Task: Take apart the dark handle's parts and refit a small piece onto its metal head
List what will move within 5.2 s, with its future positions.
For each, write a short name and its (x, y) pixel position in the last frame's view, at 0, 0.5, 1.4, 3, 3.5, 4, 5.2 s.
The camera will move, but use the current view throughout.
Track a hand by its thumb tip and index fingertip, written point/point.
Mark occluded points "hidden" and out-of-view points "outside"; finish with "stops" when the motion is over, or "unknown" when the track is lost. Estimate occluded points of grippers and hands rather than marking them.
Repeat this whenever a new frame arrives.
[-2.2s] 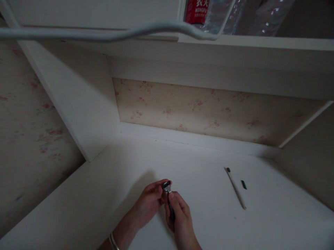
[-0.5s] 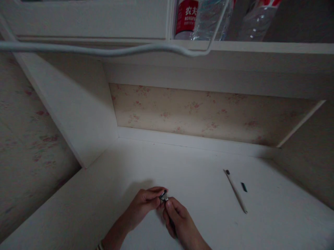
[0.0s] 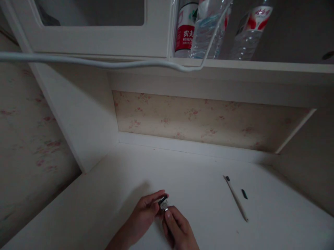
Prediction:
dark razor handle with metal head: (169, 223) (171, 226) (172, 223) (168, 230) stops
small dark razor cartridge: (162, 199) (163, 196) (164, 202) (160, 211) (161, 207) stops
left hand: (158, 204)/(163, 194) (158, 197)/(163, 192) (161, 205)/(167, 196) (159, 219)/(165, 213) unknown
right hand: (167, 210)/(162, 222) (169, 208)/(164, 221) (169, 209)/(167, 221) (165, 216)/(162, 237) (167, 213)/(163, 235) (168, 213)/(161, 234) (168, 215)/(163, 229)

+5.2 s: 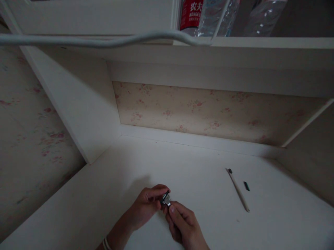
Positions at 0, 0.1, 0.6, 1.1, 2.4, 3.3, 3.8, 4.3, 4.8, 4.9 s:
dark razor handle with metal head: (173, 218) (173, 218) (173, 218) (173, 219) (173, 219) (178, 226) (177, 225) (174, 213) (172, 218) (174, 217)
small dark razor cartridge: (165, 196) (165, 196) (165, 196) (164, 198) (164, 197) (166, 204) (165, 200) (163, 192) (163, 190) (163, 189)
left hand: (160, 205)/(166, 192) (160, 206)/(166, 191) (161, 207)/(167, 193) (163, 207)/(167, 198) (160, 204)/(165, 194) (165, 212)/(170, 212) (163, 208)/(169, 203) (160, 200)/(166, 190) (159, 196)/(164, 186) (158, 194)/(163, 185)
right hand: (170, 204)/(165, 217) (170, 204)/(167, 218) (169, 205)/(167, 220) (169, 204)/(167, 220) (169, 204)/(170, 224) (172, 204)/(172, 226) (169, 209)/(168, 224) (168, 205)/(163, 208) (171, 201)/(171, 219) (171, 200)/(171, 219)

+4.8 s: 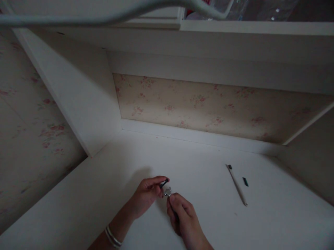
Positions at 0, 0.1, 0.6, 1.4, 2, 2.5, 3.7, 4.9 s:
small dark razor cartridge: (164, 183) (164, 182) (166, 184) (164, 192) (167, 187) (165, 189) (167, 187) (169, 185)
left hand: (160, 189)/(165, 179) (159, 187)/(164, 178) (161, 190)/(167, 181) (162, 200)/(169, 192) (162, 192)/(171, 185) (160, 195)/(168, 187) (165, 192)/(170, 184) (164, 186)/(170, 183)
right hand: (172, 194)/(171, 211) (172, 192)/(171, 210) (171, 193)/(170, 208) (171, 197)/(163, 211) (170, 196)/(166, 210) (170, 194)/(165, 210) (170, 194)/(167, 205) (173, 193)/(165, 203)

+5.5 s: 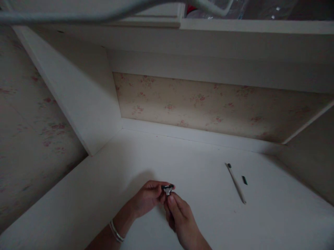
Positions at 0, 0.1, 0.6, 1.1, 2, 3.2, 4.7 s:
left hand: (163, 189)/(169, 185) (163, 189)/(169, 185) (163, 193)/(171, 183) (163, 193)/(166, 186) (164, 190)/(168, 181) (164, 189)/(171, 179) (164, 191)/(170, 184)
right hand: (168, 196)/(165, 209) (168, 195)/(166, 209) (171, 192)/(166, 206) (171, 192)/(169, 207) (172, 189)/(169, 207) (172, 190)/(168, 202) (172, 191)/(168, 207)

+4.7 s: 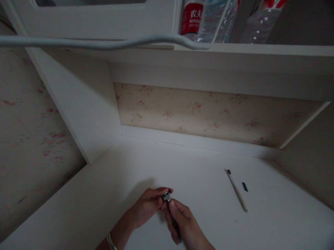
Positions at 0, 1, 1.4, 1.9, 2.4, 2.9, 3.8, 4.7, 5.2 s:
dark razor handle with metal head: (174, 218) (175, 214) (175, 213) (175, 213) (174, 214) (174, 212) (173, 210) (173, 216) (173, 216)
left hand: (164, 200)/(170, 192) (162, 198)/(167, 187) (162, 199)/(167, 187) (162, 198)/(167, 186) (161, 193)/(165, 188) (162, 196)/(166, 187) (165, 199)/(167, 187) (163, 202)/(167, 193) (161, 201)/(168, 191)
right hand: (172, 199)/(168, 217) (173, 198)/(168, 211) (173, 199)/(169, 212) (172, 197)/(169, 211) (173, 196)/(167, 206) (172, 197)/(168, 208) (171, 196)/(167, 209) (170, 199)/(162, 212) (170, 199)/(164, 214)

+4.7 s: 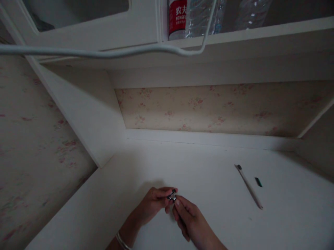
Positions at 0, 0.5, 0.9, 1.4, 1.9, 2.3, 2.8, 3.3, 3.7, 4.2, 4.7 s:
dark razor handle with metal head: (181, 215) (181, 215) (181, 216) (182, 212) (183, 208) (182, 210) (181, 212) (180, 213) (181, 214) (181, 216) (178, 219)
small dark razor cartridge: (172, 194) (170, 193) (171, 195) (172, 197) (172, 192) (168, 186) (170, 189) (171, 192) (170, 191) (170, 193) (167, 191)
left hand: (170, 201)/(173, 192) (168, 201)/(174, 190) (167, 204)/(172, 192) (171, 205)/(176, 199) (170, 201)/(174, 190) (163, 190)/(168, 181) (165, 196)/(168, 187) (166, 196)/(171, 188) (166, 198)/(170, 189) (165, 199)/(170, 190) (163, 200)/(166, 189)
right hand: (176, 198)/(170, 212) (177, 198)/(171, 213) (176, 199)/(174, 216) (175, 200)/(174, 214) (175, 201)/(168, 201) (179, 196)/(175, 207) (177, 199)/(172, 207) (175, 198)/(171, 207) (175, 199)/(171, 209) (175, 199)/(172, 211) (173, 204)/(172, 220)

